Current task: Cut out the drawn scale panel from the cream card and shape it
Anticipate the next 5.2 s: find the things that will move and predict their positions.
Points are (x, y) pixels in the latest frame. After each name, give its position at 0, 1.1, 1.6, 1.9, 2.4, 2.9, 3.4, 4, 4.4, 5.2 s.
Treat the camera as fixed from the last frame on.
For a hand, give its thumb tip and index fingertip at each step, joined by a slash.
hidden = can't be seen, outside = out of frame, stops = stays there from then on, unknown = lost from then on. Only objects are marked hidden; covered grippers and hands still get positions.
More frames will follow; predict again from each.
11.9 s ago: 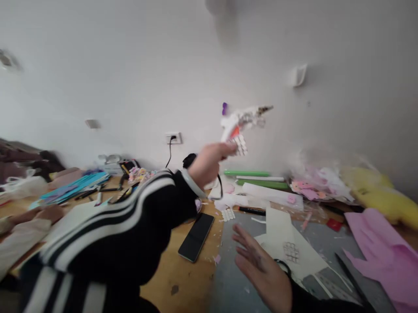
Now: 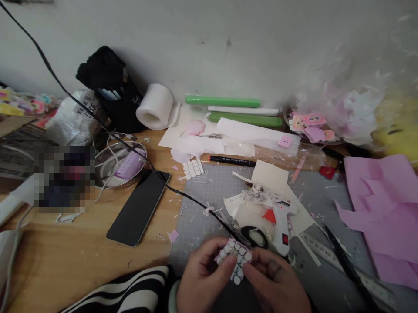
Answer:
scale-patterned panel with pink backing: (234, 260) (228, 256) (227, 256) (226, 262) (226, 265) (227, 269) stops
left hand: (236, 254)/(238, 251) (246, 251)/(237, 265) (245, 256)/(236, 266) (238, 269)/(237, 268) (232, 275)/(236, 261) (233, 277)/(236, 265) (235, 274)/(239, 271) (235, 275)/(237, 273) (237, 275)/(237, 278) (230, 270)/(234, 262)
right hand: (240, 262)/(241, 270) (241, 266)/(242, 270) (241, 266)/(244, 271) (239, 261)/(242, 268) (237, 269)/(242, 274) (239, 281)/(239, 282) (239, 280)/(237, 282) (236, 271)/(236, 277) (236, 277)/(235, 280) (235, 262)/(239, 272)

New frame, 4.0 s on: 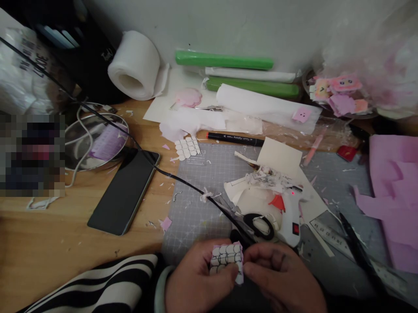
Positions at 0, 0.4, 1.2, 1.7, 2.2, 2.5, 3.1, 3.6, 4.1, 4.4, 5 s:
left hand: (237, 269)/(239, 267) (240, 270)/(240, 272) (231, 263)/(236, 253) (236, 265)/(238, 265) (237, 265)/(239, 273) (236, 266)/(238, 271) (238, 267)/(234, 275) (233, 263)/(237, 253) (235, 264)/(237, 255) (238, 265)/(238, 258) (236, 270)/(234, 278)
right hand: (238, 264)/(238, 268) (238, 268)/(236, 269) (237, 256)/(241, 264) (238, 270)/(238, 270) (239, 272)/(237, 271) (238, 272)/(237, 272) (238, 272)/(236, 273) (239, 252)/(241, 259) (235, 262)/(238, 265) (237, 258)/(241, 262) (236, 268)/(238, 265)

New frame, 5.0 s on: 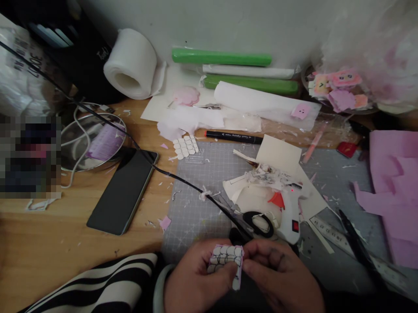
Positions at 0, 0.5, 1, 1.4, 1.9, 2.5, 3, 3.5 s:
left hand: (236, 268)/(234, 276) (237, 267)/(236, 280) (239, 260)/(236, 275) (234, 259)/(232, 275) (237, 259)/(231, 274) (241, 260)/(237, 281) (235, 257)/(232, 276) (237, 257)/(234, 274)
right hand: (235, 266)/(238, 263) (237, 265)/(235, 264) (237, 261)/(239, 264) (239, 252)/(240, 259) (237, 257)/(239, 260) (237, 266)/(241, 267) (239, 248)/(241, 258) (239, 256)/(242, 263)

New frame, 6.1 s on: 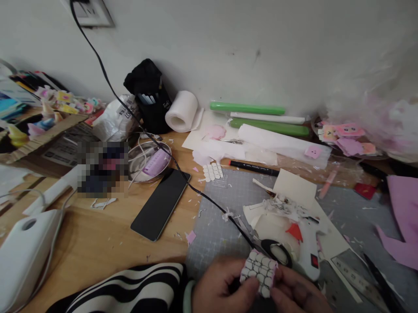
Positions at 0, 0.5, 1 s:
scale-patterned panel with pink backing: (259, 271) (251, 259) (247, 280)
left hand: (260, 282)/(273, 288) (251, 263)/(258, 272) (247, 288)/(257, 300)

